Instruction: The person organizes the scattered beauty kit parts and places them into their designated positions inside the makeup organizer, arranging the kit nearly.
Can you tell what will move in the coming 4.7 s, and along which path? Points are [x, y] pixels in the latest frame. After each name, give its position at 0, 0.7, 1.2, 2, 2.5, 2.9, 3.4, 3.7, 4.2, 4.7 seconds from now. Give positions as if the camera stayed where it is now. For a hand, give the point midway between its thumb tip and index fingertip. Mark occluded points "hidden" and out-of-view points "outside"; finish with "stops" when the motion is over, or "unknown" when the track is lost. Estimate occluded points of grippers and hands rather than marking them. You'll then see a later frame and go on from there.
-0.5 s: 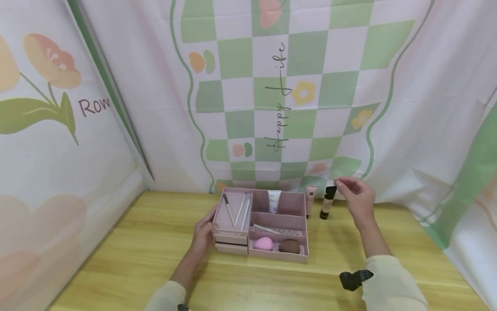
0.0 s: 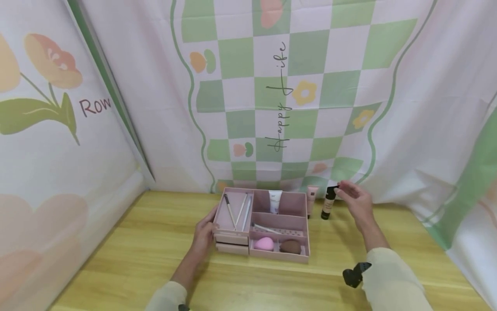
beige and black foundation tube: [328, 203] [329, 203] [328, 202] [328, 195] [325, 192] [315, 191] [299, 194] [294, 197] [290, 202] [287, 206]
right hand: [349, 185] [339, 190] [341, 189] [339, 181] [338, 177] [327, 176] [310, 180] [305, 182] [300, 189] [298, 197]

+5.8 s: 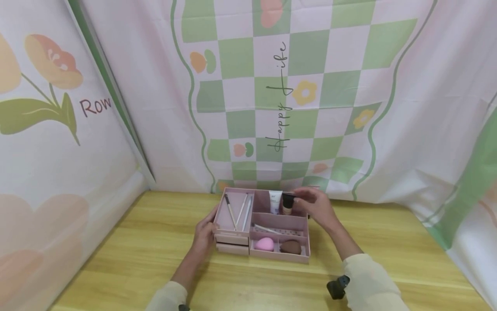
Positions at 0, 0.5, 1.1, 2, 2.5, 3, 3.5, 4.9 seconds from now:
pink cosmetic tube: [311, 201] [311, 201] [311, 201] [311, 202] [312, 201] [315, 194] [315, 189] [302, 205]
right hand: [306, 196] [328, 191] [331, 192] [320, 193] [324, 191] [327, 183] [329, 176] [313, 198]

